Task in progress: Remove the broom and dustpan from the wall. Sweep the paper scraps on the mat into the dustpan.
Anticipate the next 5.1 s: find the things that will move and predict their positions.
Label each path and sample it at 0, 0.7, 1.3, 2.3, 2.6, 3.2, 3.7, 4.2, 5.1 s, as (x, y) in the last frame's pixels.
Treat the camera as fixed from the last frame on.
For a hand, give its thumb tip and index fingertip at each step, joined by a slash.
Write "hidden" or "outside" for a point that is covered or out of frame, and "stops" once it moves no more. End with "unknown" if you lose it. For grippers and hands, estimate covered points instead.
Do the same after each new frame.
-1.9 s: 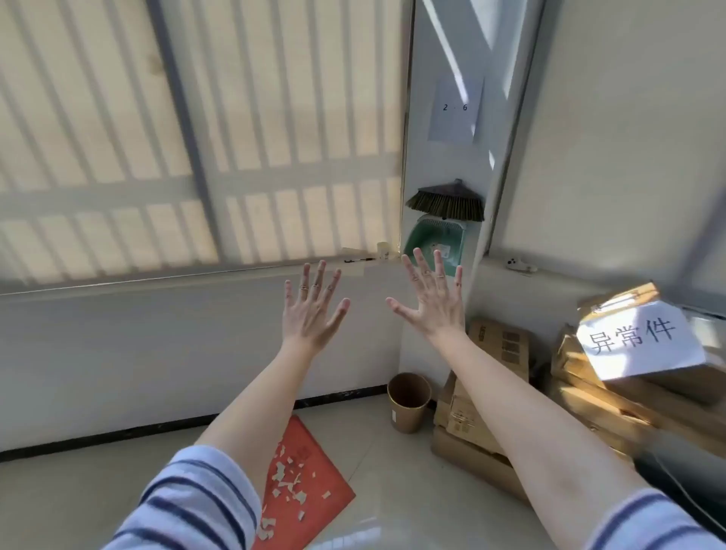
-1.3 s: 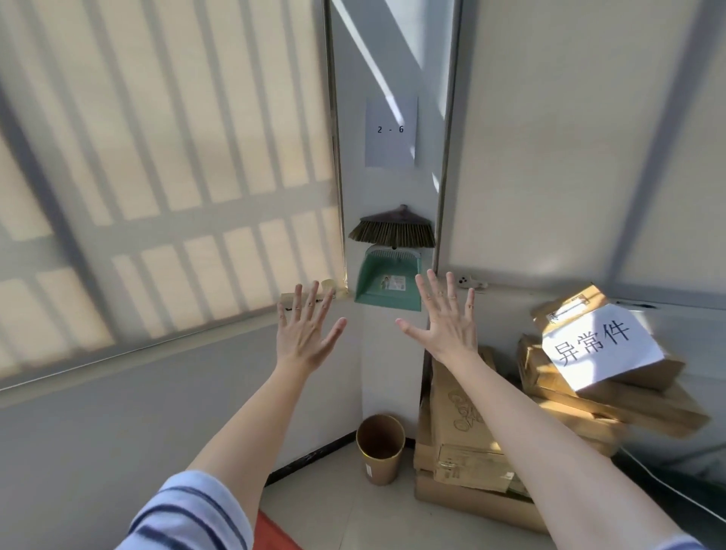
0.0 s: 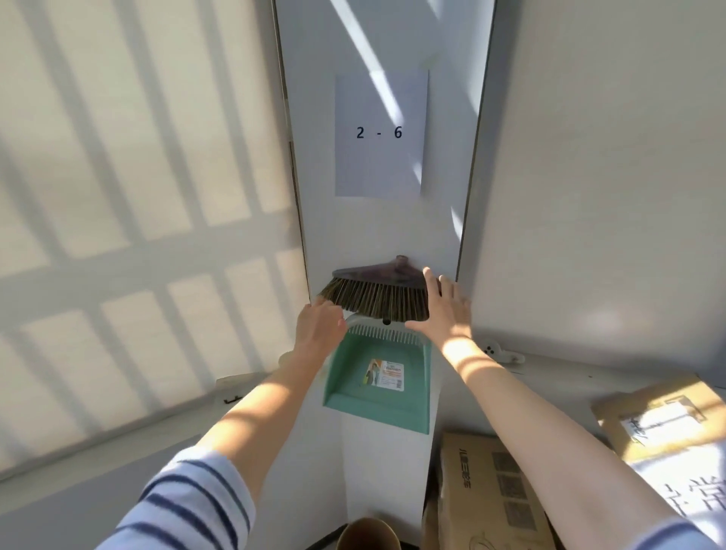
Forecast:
brown broom head: (382, 288) (388, 290) (394, 295) (474, 311) (487, 338) (495, 350) (433, 318) (348, 351) outside
green dustpan: (381, 373) (381, 373) (381, 373) (380, 369) (384, 370) (387, 367) (358, 363) (272, 422) outside
left hand: (341, 316)/(339, 317) (364, 305)/(361, 271) (370, 301)/(357, 283) (358, 334)/(362, 305) (374, 342)/(380, 306) (375, 338)/(374, 311) (332, 334)/(318, 323) (232, 441)/(212, 447) unknown
right hand: (405, 323)/(428, 270) (406, 319)/(423, 280) (400, 307)/(421, 279) (470, 311)/(498, 307) (489, 339)/(504, 337) (493, 351)/(514, 360) (432, 321)/(456, 320) (346, 357)/(365, 345) outside

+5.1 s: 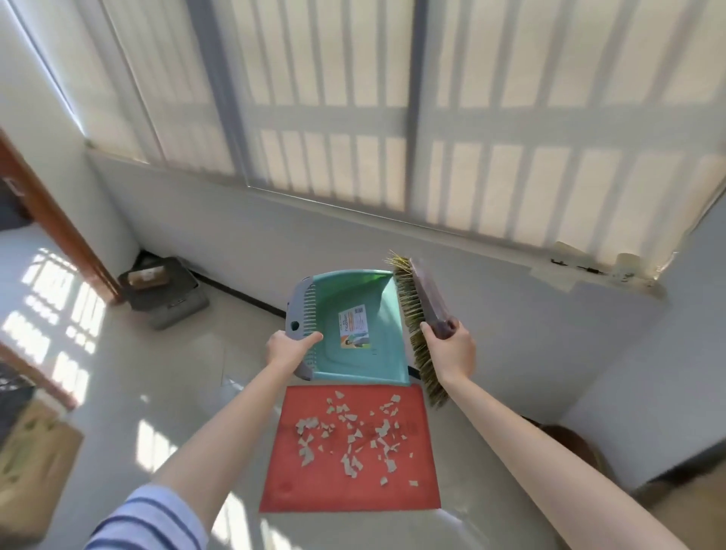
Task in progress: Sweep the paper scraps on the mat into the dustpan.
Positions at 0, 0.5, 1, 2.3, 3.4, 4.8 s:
brown broom head: (423, 318) (361, 338) (374, 323) (361, 441) (394, 465) (403, 423)
green dustpan: (349, 327) (298, 346) (310, 338) (329, 436) (306, 450) (297, 457)
left hand: (320, 334)/(297, 343) (261, 358)/(239, 369) (282, 345)/(261, 357) (318, 447)/(314, 448) (295, 457)/(288, 463) (288, 465)/(280, 470)
right hand: (425, 321)/(434, 322) (362, 343)/(373, 347) (373, 330)/(380, 331) (360, 446)/(365, 449) (391, 464)/(396, 468) (400, 420)/(407, 418)

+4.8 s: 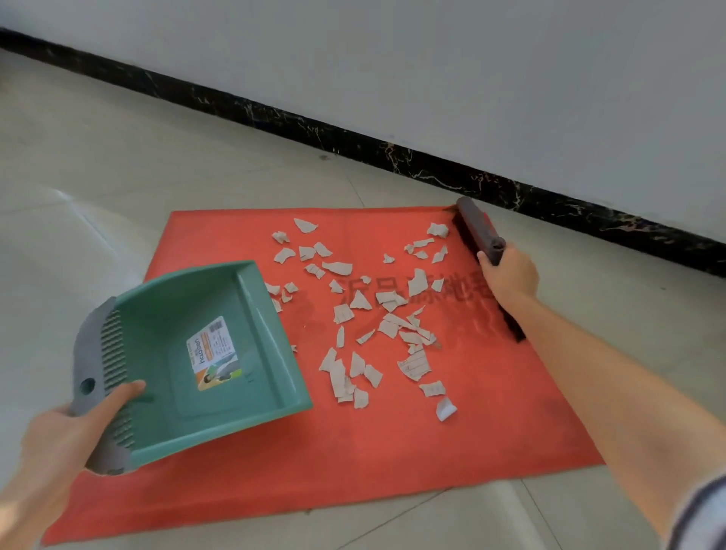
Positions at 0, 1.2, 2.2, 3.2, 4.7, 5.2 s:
brown broom head: (490, 261) (442, 282) (403, 287) (331, 241) (236, 332) (252, 365)
green dustpan: (195, 361) (186, 373) (181, 372) (68, 413) (9, 432) (71, 404)
white paper scraps: (369, 312) (354, 317) (351, 319) (294, 313) (310, 324) (316, 322)
left hand: (146, 388)/(121, 406) (139, 397)/(123, 417) (138, 395)/(124, 415) outside outside outside
right hand: (482, 253)/(497, 251) (434, 274)/(445, 265) (398, 278)/(408, 268) (336, 236)/(342, 226) (233, 314)/(245, 318) (248, 344)/(260, 347)

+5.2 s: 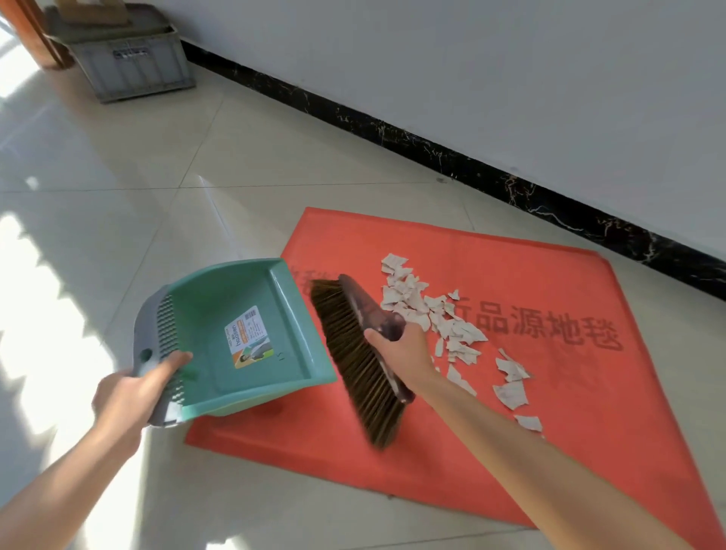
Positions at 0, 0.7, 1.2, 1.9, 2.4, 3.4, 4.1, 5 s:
brown broom head: (368, 349) (371, 363) (378, 357) (423, 250) (437, 273) (425, 257) (507, 280) (615, 449)
green dustpan: (233, 340) (236, 348) (239, 352) (245, 361) (268, 362) (274, 353) (293, 356) (307, 358)
white paper scraps: (442, 324) (442, 324) (443, 325) (437, 328) (443, 337) (448, 350) (451, 352) (456, 361)
left hand: (192, 352)/(172, 380) (197, 359)/(174, 389) (202, 362)/(180, 390) (212, 369)/(181, 393) (237, 371)/(211, 386) (240, 353)/(221, 365) (260, 356)/(243, 371) (277, 346)/(256, 373)
right hand: (368, 331)/(376, 335) (377, 343)/(388, 347) (385, 331)/(396, 339) (447, 260)/(430, 244) (463, 280)/(453, 265) (439, 271)/(440, 260) (522, 296)/(523, 290) (606, 429)/(621, 446)

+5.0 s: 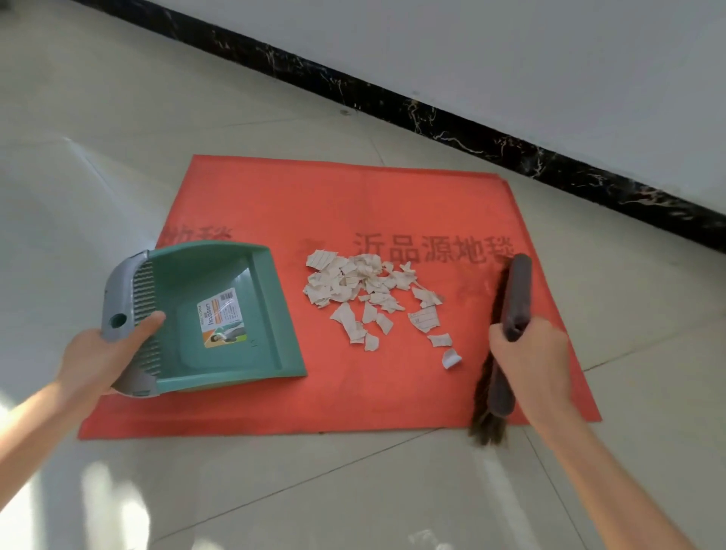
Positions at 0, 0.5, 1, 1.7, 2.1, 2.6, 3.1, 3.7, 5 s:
brown broom head: (507, 340) (403, 303) (458, 293) (384, 295) (435, 300) (427, 278) (385, 293) (333, 298) (312, 213)
green dustpan: (206, 319) (209, 319) (207, 315) (221, 299) (217, 297) (226, 299) (231, 300) (244, 298) (251, 302)
white paper scraps: (369, 293) (351, 287) (346, 284) (338, 286) (338, 286) (338, 283) (336, 286) (298, 289) (258, 306)
left hand: (164, 312)/(146, 346) (118, 316)/(134, 339) (112, 309)/(130, 336) (134, 294)/(155, 317) (130, 283)/(146, 309) (138, 291)/(151, 320) (145, 294)/(160, 316) (160, 293)/(179, 309) (170, 300)/(187, 320)
right hand: (499, 325)/(512, 337) (399, 288)/(409, 300) (442, 290)/(463, 297) (376, 286)/(391, 298) (427, 284)/(441, 290) (423, 263)/(433, 272) (382, 283)/(395, 295) (323, 293)/(338, 300) (334, 225)/(344, 231)

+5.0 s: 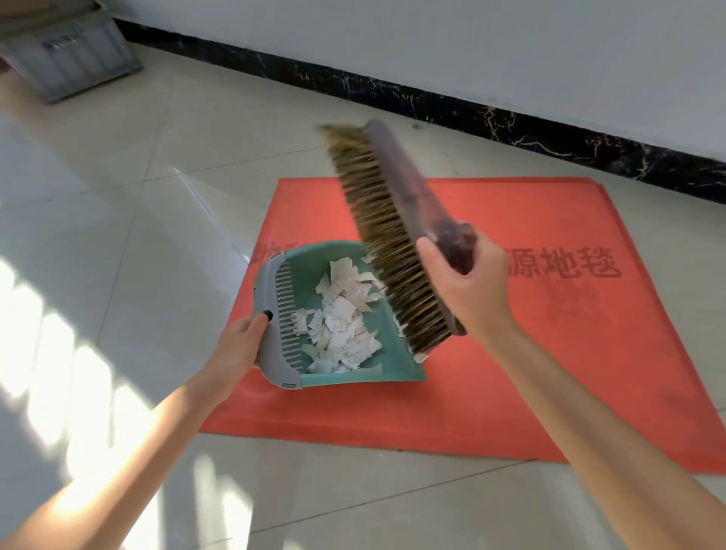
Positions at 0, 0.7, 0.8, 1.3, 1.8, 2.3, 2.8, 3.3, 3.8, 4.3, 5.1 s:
brown broom head: (399, 232) (492, 271) (475, 271) (378, 303) (294, 321) (302, 299) (475, 242) (448, 305) (386, 291) (453, 312) (398, 317)
green dustpan: (335, 316) (299, 321) (296, 322) (308, 318) (326, 311) (338, 304) (305, 309) (304, 328) (327, 320) stops
white paper scraps: (340, 320) (304, 322) (301, 323) (311, 323) (319, 291) (310, 304) (301, 317) (299, 331) (324, 327) stops
left hand: (266, 313)/(280, 331) (229, 319)/(243, 336) (225, 322)/(239, 338) (237, 323)/(251, 336) (260, 324)/(276, 334) (272, 314)/(287, 327) (238, 323)/(255, 335) (233, 333)/(248, 346) (264, 322)/(279, 336) (262, 323)/(278, 338) (263, 329)/(278, 341)
right hand: (421, 243)/(431, 250) (481, 261)/(490, 251) (467, 259)/(474, 251) (366, 296)/(370, 290) (288, 314)/(293, 312) (299, 284)/(307, 285) (473, 220)/(477, 209) (437, 295)/(444, 295) (392, 279)/(404, 289) (444, 306)/(455, 301) (394, 303)/(401, 303)

